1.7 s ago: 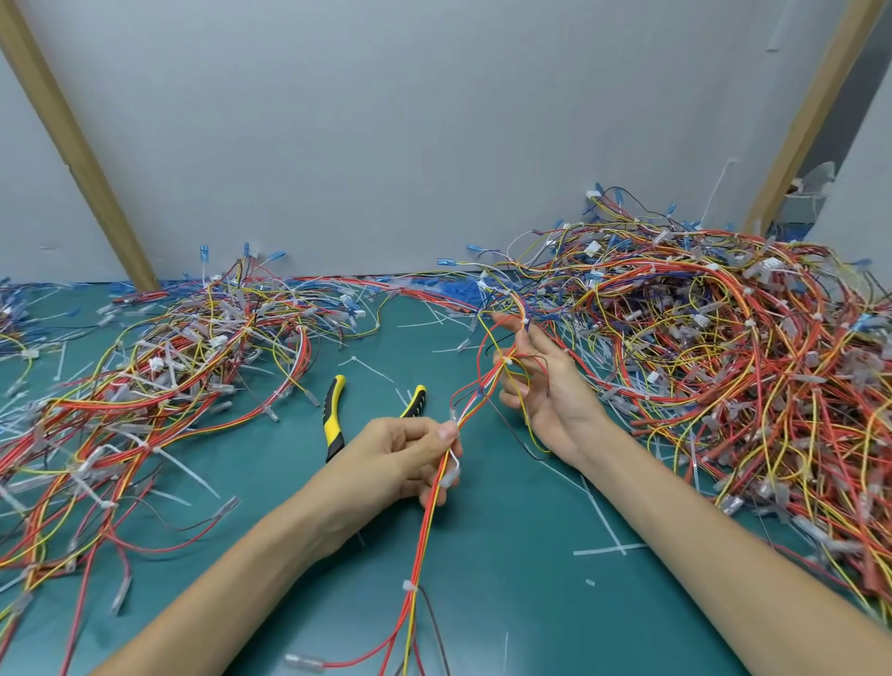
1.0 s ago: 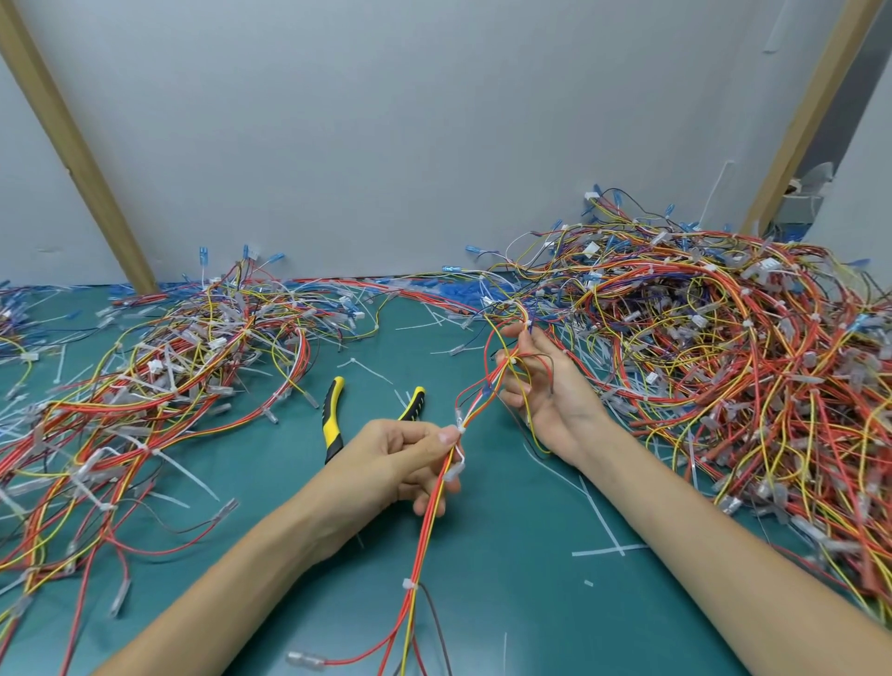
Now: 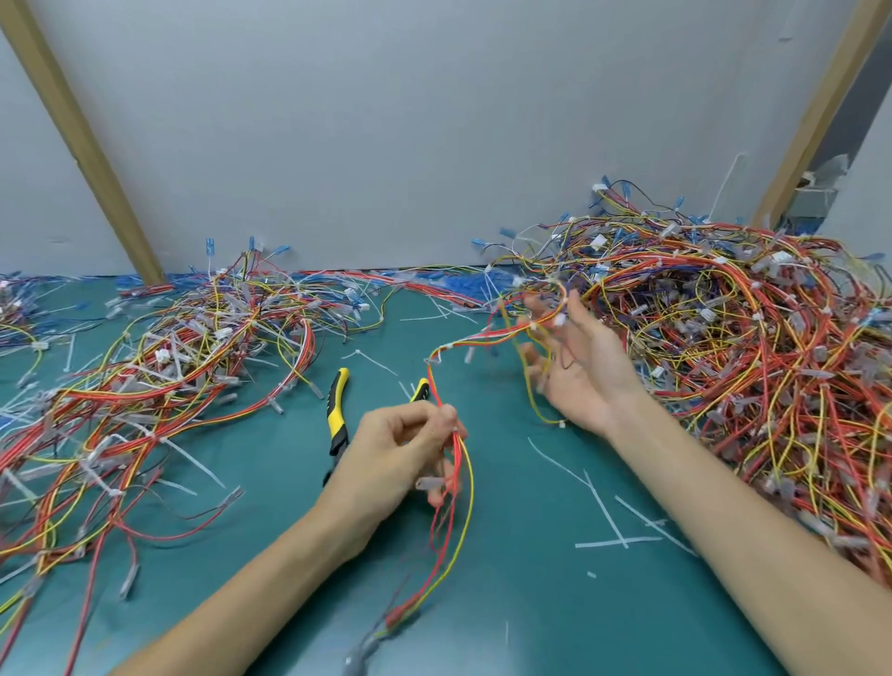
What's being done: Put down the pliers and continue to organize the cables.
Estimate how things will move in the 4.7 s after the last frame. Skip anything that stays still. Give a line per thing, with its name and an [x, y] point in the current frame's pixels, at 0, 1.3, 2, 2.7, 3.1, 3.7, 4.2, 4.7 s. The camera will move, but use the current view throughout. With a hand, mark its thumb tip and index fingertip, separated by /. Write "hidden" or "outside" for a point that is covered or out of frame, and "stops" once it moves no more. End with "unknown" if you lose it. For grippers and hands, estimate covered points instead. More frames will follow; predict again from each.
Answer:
red and yellow wire harness: [435, 360] [426, 370] [432, 364] [423, 347] [396, 362] [396, 375] [392, 378] [377, 370]
left hand: [455, 409]/[461, 444] [460, 419]/[456, 403] [436, 410]/[452, 393] [382, 367]/[370, 341] [372, 343]/[383, 344] [373, 361]/[385, 362] [367, 367]/[381, 365] [358, 361]/[369, 361]
right hand: [561, 290]/[524, 303] [541, 317]/[509, 324] [541, 314]/[540, 315] [477, 356]/[480, 334] [463, 385]/[417, 366] [445, 386]/[437, 375] [445, 392]/[436, 377] [445, 394]/[445, 381]

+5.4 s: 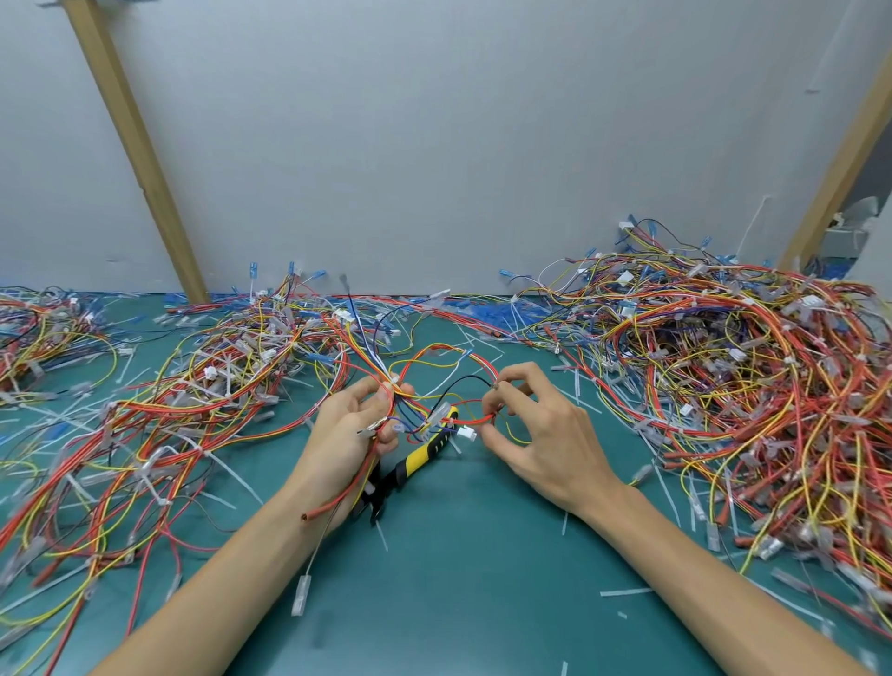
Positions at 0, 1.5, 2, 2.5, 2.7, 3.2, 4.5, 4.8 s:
red and yellow wire harness: hidden hidden hidden hidden hidden [335, 370] [370, 401] [376, 405]
yellow and black cutting pliers: [401, 470] [401, 470] [401, 470] [401, 470] [405, 465] [412, 455] stops

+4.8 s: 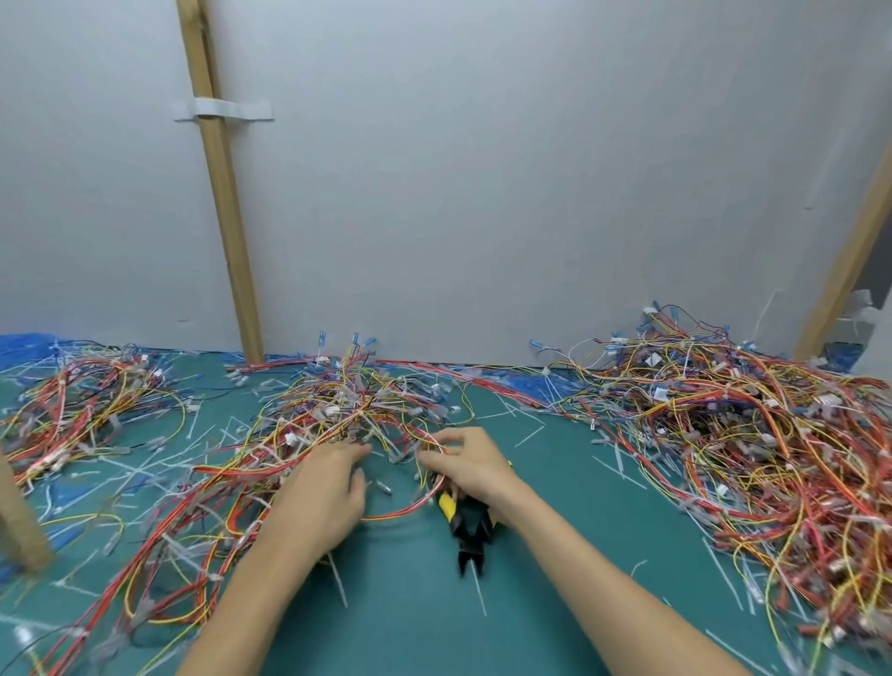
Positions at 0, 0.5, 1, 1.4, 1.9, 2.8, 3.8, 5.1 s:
red and yellow wire harness: [435, 471] [466, 433] [502, 419] [498, 441] [480, 454] [472, 421] [441, 508] [492, 419]
left hand: [354, 464]/[368, 435] [316, 444]/[321, 397] [339, 452]/[334, 406] [364, 453]/[370, 445] [382, 475]/[395, 452] [339, 469]/[331, 434] [397, 482]/[407, 457] [321, 453]/[313, 399]
right hand: [418, 456]/[420, 451] [462, 418]/[467, 402] [505, 416]/[506, 404] [480, 426]/[505, 391] [465, 437]/[461, 440] [462, 409]/[461, 399] [419, 475]/[413, 478] [485, 392]/[484, 405]

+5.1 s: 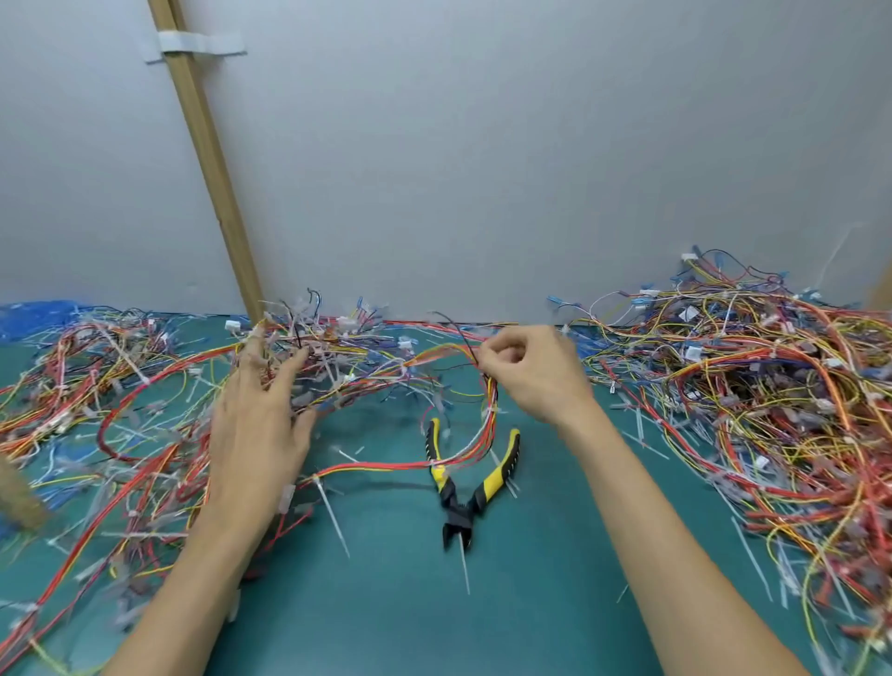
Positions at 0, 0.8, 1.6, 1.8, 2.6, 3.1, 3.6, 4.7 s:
red and yellow wire harness: [489, 383] [508, 405] [527, 396] [526, 444] [464, 377] [517, 327] [521, 418] [482, 438]
left hand: [311, 419]/[300, 363] [344, 409]/[337, 357] [374, 523]/[373, 488] [369, 493]/[369, 477] [423, 493]/[408, 448] [382, 455]/[377, 420] [371, 488]/[384, 437] [389, 494]/[375, 469]
right hand: [481, 354]/[480, 368] [488, 376]/[488, 383] [498, 357]/[487, 339] [478, 366]/[467, 349] [492, 354]/[486, 355] [553, 312]/[547, 313] [543, 418]/[541, 415] [457, 404]/[460, 414]

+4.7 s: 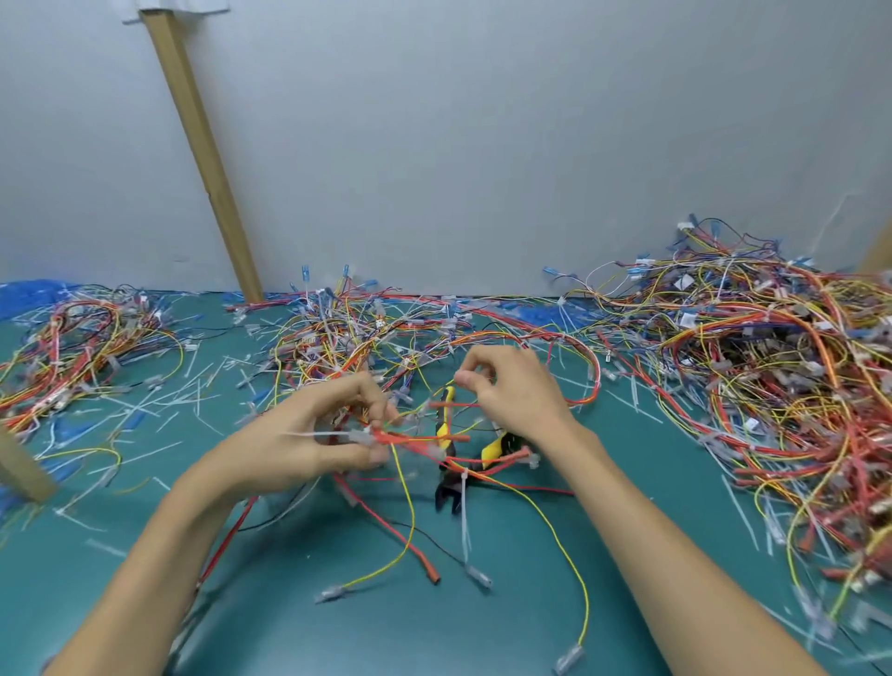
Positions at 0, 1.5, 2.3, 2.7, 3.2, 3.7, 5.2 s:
red and yellow wire harness: [481, 404] [551, 347] [558, 403] [474, 382] [495, 379] [485, 381] [543, 390]
left hand: [391, 457]/[376, 434] [506, 519]/[479, 481] [411, 412]/[393, 435] [413, 392]/[415, 382] [416, 408]/[406, 369] [393, 402]/[400, 384] [406, 385]/[398, 388]
right hand: [455, 373]/[458, 382] [629, 233]/[646, 255] [644, 436]/[633, 451] [468, 378]/[473, 393] [502, 383]/[498, 379] [509, 377]/[514, 347] [422, 414]/[439, 413]

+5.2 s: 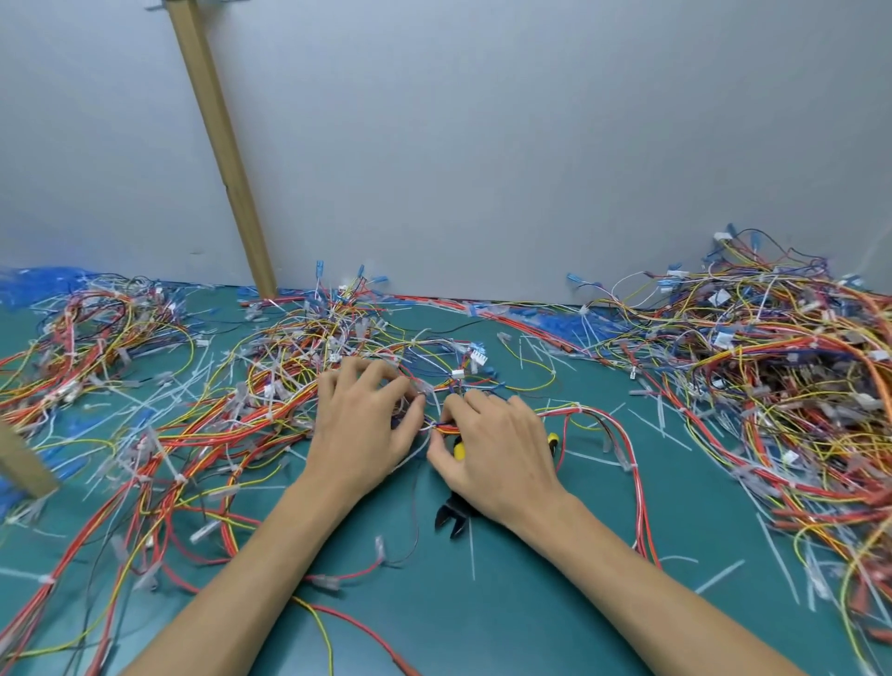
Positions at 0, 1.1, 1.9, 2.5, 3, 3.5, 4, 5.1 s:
red and yellow wire harness: [564, 410] [563, 410] [559, 409] [559, 410] [556, 411] [568, 393] [510, 397] [561, 408]
left hand: [419, 396]/[411, 398] [436, 368]/[439, 364] [429, 367]/[433, 365] [435, 371]/[433, 359] [424, 361]/[428, 363] [400, 336]/[405, 331] [392, 418]/[385, 393] [365, 380]/[367, 390]
right hand: [435, 428]/[452, 428] [441, 427]/[449, 442] [444, 382]/[450, 381] [453, 373]/[461, 380] [446, 379]/[451, 380] [482, 325]/[490, 330] [509, 367]/[538, 344] [446, 376]/[478, 388]

